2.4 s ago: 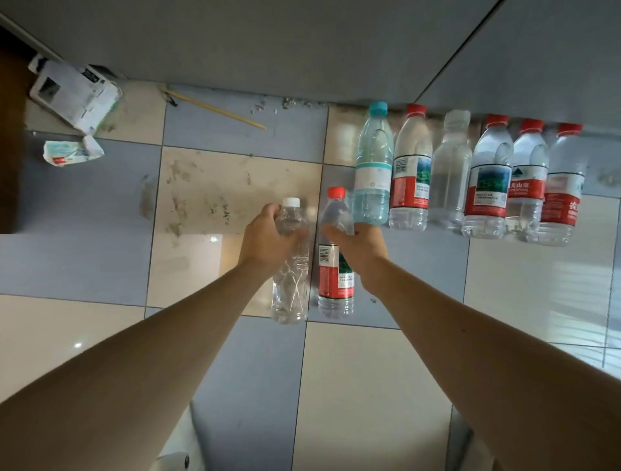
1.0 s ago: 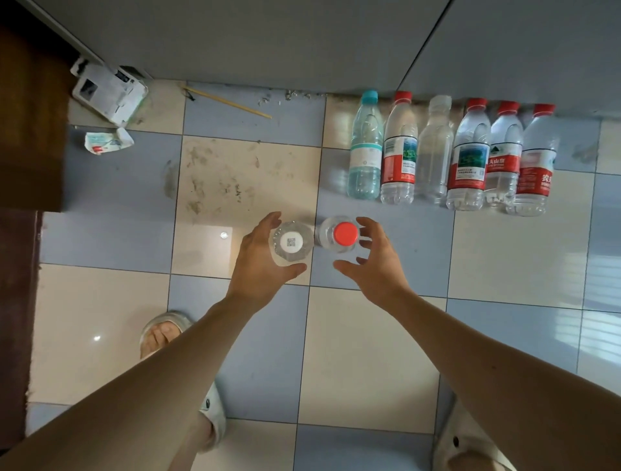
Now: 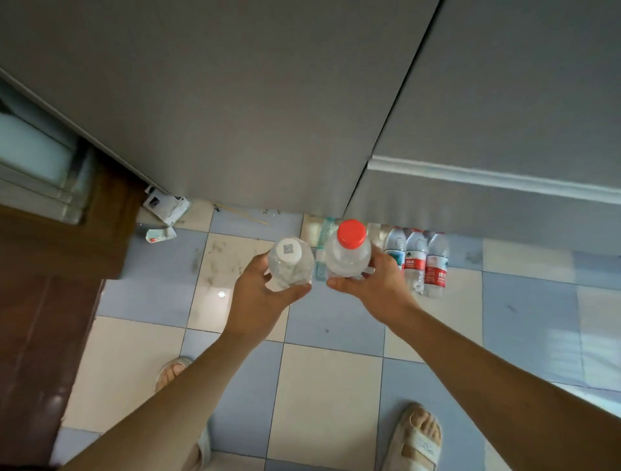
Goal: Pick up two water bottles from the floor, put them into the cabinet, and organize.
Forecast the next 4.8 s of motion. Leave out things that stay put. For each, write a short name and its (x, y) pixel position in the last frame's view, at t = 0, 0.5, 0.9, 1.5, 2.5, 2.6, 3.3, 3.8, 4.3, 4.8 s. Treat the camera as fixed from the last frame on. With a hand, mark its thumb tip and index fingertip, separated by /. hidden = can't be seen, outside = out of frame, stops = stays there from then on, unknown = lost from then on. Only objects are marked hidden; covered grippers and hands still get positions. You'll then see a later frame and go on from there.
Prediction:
clear bottle with white cap: (291, 263) outside hidden hidden hidden hidden hidden hidden hidden hidden

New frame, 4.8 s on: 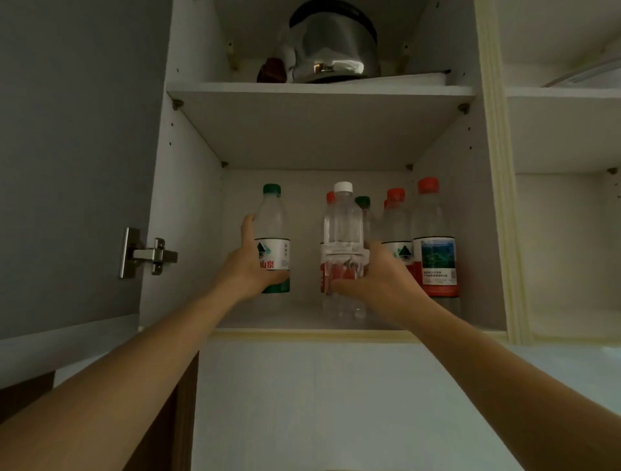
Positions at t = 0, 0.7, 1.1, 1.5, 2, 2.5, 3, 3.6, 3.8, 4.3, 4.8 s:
clear bottle with white cap: (343, 251) (270, 249) (259, 253) (260, 255) (256, 256) (250, 257) (244, 230) stops
green-capped bottle with green label: (273, 246) (234, 248) (233, 251) (232, 253) (230, 254) (227, 254) (223, 246) stops
red-capped bottle with red label: (327, 243) (327, 243) (327, 243) (327, 243) (327, 243) (327, 243) (327, 243) (331, 247) (319, 248) (288, 248) (286, 248)
green-capped bottle with green label: (367, 221) (367, 221) (367, 221) (367, 221) (367, 221) (367, 221) (367, 221) (354, 249) (352, 249) (355, 250) (326, 247)
left hand: (290, 277)/(256, 213) (253, 266)/(218, 218) (246, 269)/(224, 216) (235, 276)/(234, 212) (232, 273)/(228, 213) (230, 268)/(229, 214) (269, 221)/(260, 211) (349, 260)/(328, 226) (335, 262)/(320, 224) (304, 262)/(288, 221) (304, 260)/(279, 218)
right hand: (329, 282)/(350, 256) (268, 284)/(280, 264) (264, 282)/(268, 266) (259, 282)/(269, 269) (253, 279)/(269, 263) (258, 273)/(269, 257) (306, 206)/(301, 198) (355, 240)/(354, 206) (339, 223)/(350, 180) (342, 200)/(360, 199) (321, 191)/(329, 192)

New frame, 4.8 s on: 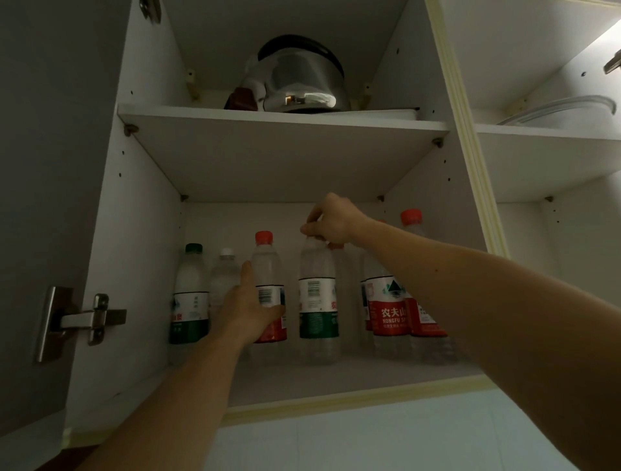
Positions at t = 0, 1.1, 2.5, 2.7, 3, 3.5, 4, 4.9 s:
red-capped bottle with red label: (425, 301) (425, 301) (425, 301) (425, 301) (425, 301) (421, 284) (424, 283) (268, 297)
red-capped bottle with red label: (267, 294) (264, 298) (257, 301) (255, 301) (272, 286) stops
green-capped bottle with green label: (317, 291) (293, 294) (286, 296) (286, 296) (299, 288) stops
red-capped bottle with red label: (388, 291) (388, 291) (388, 291) (388, 291) (388, 291) (388, 291) (386, 286) (223, 296)
left hand: (286, 305)/(254, 258) (267, 323)/(245, 252) (260, 324)/(255, 257) (255, 319)/(255, 259) (266, 303)/(253, 260) (386, 267)/(353, 242) (397, 293)/(380, 270) (240, 296)/(216, 268)
right hand: (301, 227)/(309, 228) (282, 302)/(291, 289) (286, 325)/(301, 266) (283, 325)/(300, 265) (292, 298)/(293, 265) (398, 308)/(436, 258) (408, 304)/(440, 265) (248, 336)/(262, 303)

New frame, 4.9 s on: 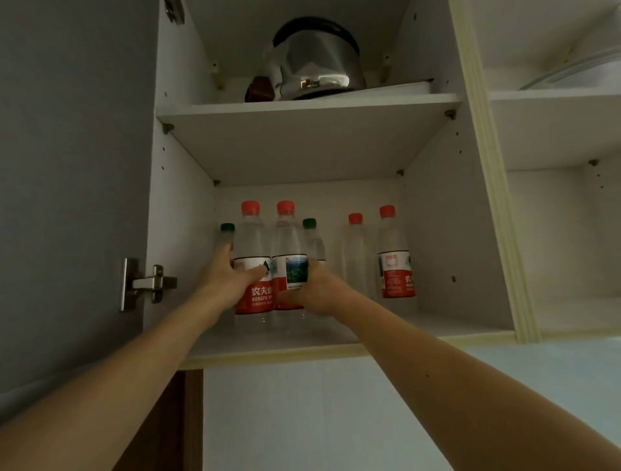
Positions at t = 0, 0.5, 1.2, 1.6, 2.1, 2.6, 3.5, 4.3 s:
unlabeled bottle with red cap: (358, 262) (358, 262) (360, 265) (356, 263) (340, 266) stops
red-capped bottle with red label: (394, 260) (394, 260) (394, 260) (393, 260) (393, 260) (387, 261) (367, 264) (367, 263)
left hand: (266, 266)/(246, 243) (298, 239)/(270, 198) (371, 252)/(343, 211) (371, 260)/(346, 209) (354, 269)/(348, 226) (348, 292)/(337, 226) (345, 290)/(336, 226) (270, 268)/(228, 239)
right hand: (274, 299)/(286, 272) (322, 246)/(328, 229) (384, 277)/(398, 252) (387, 278)/(397, 253) (388, 280)/(397, 254) (383, 282)/(394, 263) (368, 286)/(377, 271) (324, 257)/(329, 238)

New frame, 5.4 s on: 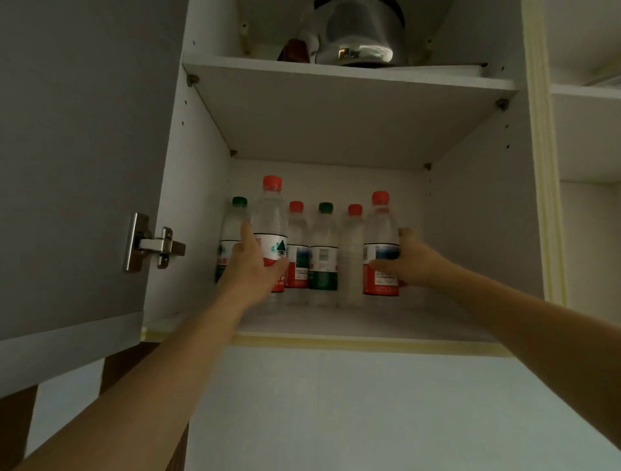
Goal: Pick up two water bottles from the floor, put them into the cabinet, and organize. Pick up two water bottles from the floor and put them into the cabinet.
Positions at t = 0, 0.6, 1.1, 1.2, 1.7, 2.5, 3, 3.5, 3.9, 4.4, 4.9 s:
red-capped bottle with red label: (381, 253) (411, 254) (411, 256) (410, 256) (408, 256) (407, 261) (407, 261) hidden hidden hidden hidden
red-capped bottle with red label: (270, 245) (272, 244) (273, 243) (273, 242) (273, 244) (288, 246) (293, 419) hidden hidden hidden hidden
left hand: (288, 259)/(256, 218) (291, 260)/(259, 219) (291, 260)/(259, 218) (291, 260)/(260, 218) (290, 264)/(259, 218) (310, 262)/(290, 232) outside unknown
right hand: (371, 264)/(383, 242) (412, 308)/(398, 223) (414, 304)/(406, 225) (412, 303)/(405, 226) (402, 290)/(401, 234) (406, 322)/(398, 309) unknown

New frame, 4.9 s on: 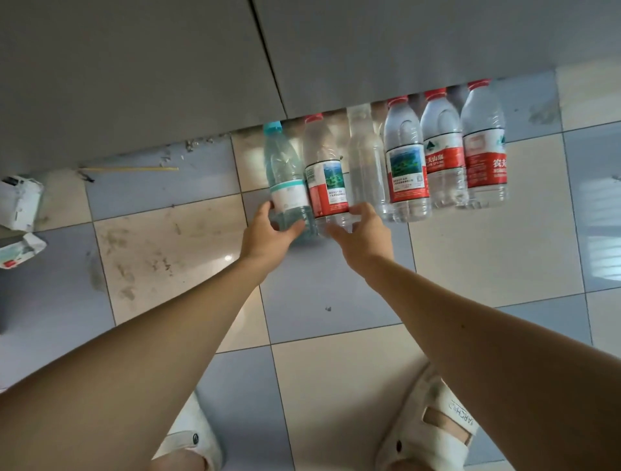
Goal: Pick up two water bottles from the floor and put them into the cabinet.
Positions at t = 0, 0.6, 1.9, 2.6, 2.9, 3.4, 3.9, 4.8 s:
teal bottle with teal cap: (287, 183) (303, 267) (281, 221) (282, 223) (275, 250) hidden hidden hidden
red-capped bottle with red label: (325, 177) (339, 263) (331, 220) (336, 229) (372, 256) hidden hidden hidden
left hand: (304, 220)/(277, 200) (303, 288)/(287, 276) (294, 241)/(273, 201) (298, 247)/(279, 207) (304, 291)/(267, 234) unknown
right hand: (327, 220)/(346, 210) (327, 300)/(350, 293) (310, 244)/(334, 198) (309, 260)/(333, 220) (335, 305)/(367, 238) unknown

